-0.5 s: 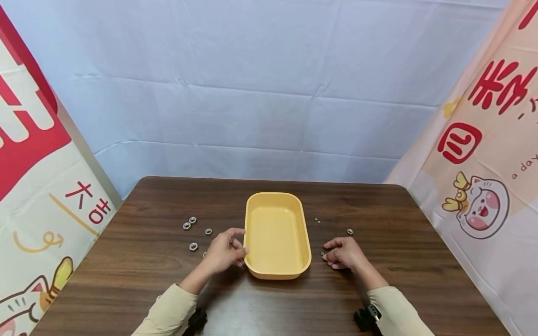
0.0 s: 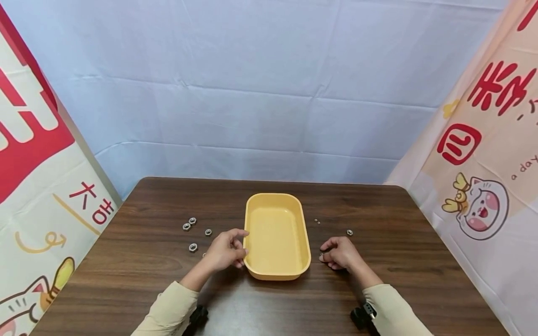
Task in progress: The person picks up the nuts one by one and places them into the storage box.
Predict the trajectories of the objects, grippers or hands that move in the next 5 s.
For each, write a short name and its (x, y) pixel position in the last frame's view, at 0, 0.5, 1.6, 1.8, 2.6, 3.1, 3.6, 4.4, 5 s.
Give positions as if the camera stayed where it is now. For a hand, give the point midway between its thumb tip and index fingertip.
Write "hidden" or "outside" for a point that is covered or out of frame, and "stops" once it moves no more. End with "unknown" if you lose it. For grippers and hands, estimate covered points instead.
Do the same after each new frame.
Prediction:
small silver nut: (322, 254) (322, 254) (328, 247) (328, 247) (322, 242) (312, 232) (300, 225) (282, 220) (274, 226)
right hand: (327, 255) (328, 257) (332, 248) (332, 248) (325, 242) (316, 234) (303, 227) (287, 221) (283, 218)

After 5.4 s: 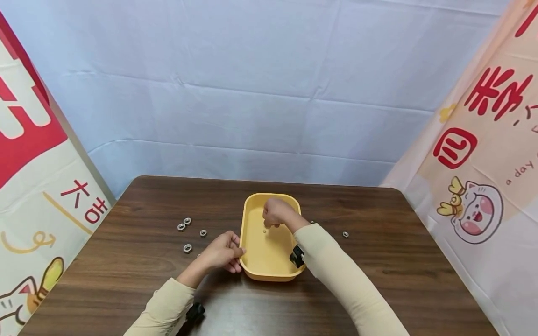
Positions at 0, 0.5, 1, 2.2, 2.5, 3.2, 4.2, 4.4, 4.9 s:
right hand: (275, 223) (273, 227) (288, 225) (320, 227) (322, 225) (326, 223) (320, 227) (319, 227) (326, 229)

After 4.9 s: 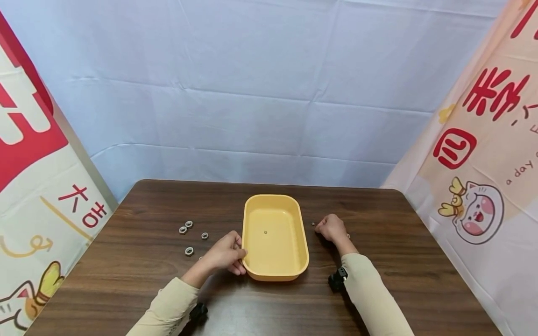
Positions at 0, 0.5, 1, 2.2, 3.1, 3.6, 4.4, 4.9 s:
small silver nut: (316, 228) (317, 225) (317, 221) (317, 227) (308, 224) (299, 222) (287, 216) (282, 215)
right hand: (327, 230) (325, 228) (322, 221) (320, 228) (310, 226) (303, 223) (291, 217) (288, 218)

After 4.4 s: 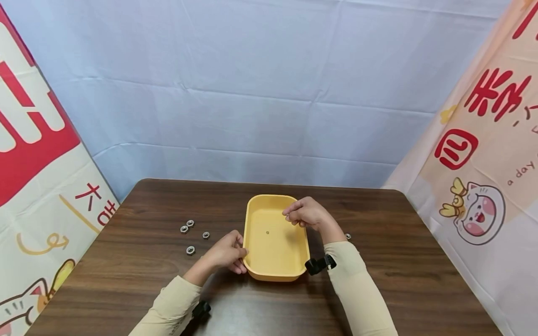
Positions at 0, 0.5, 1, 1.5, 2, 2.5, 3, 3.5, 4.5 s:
small silver nut: (288, 216) (284, 215) (280, 218) (279, 232) (279, 247) stops
right hand: (292, 217) (289, 218) (289, 220) (286, 223) (279, 227) (278, 226) (285, 228) (296, 231) (318, 231)

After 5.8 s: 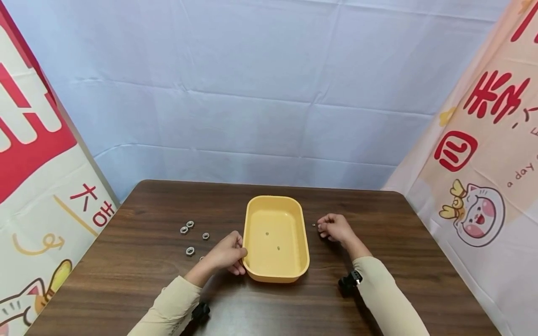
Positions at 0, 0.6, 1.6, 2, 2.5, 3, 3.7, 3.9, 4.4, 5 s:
small silver nut: (314, 225) (314, 225) (314, 226) (315, 230) (321, 225) (322, 223) (321, 221) (318, 221) (308, 215) (297, 208)
right hand: (326, 224) (321, 225) (320, 229) (322, 231) (326, 225) (325, 223) (322, 222) (319, 221) (310, 216) (299, 209)

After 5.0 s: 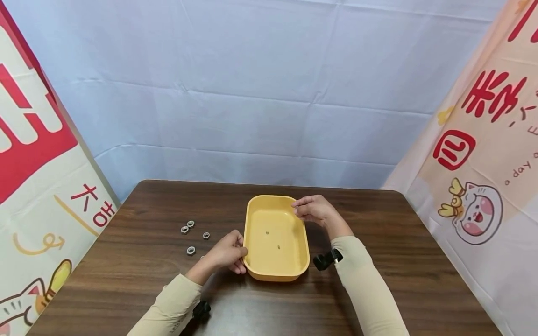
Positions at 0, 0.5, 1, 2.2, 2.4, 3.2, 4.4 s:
small silver nut: (297, 207) (285, 210) (278, 213) (279, 239) stops
right hand: (299, 208) (289, 210) (284, 216) (285, 225) (282, 228) (289, 228) (324, 229)

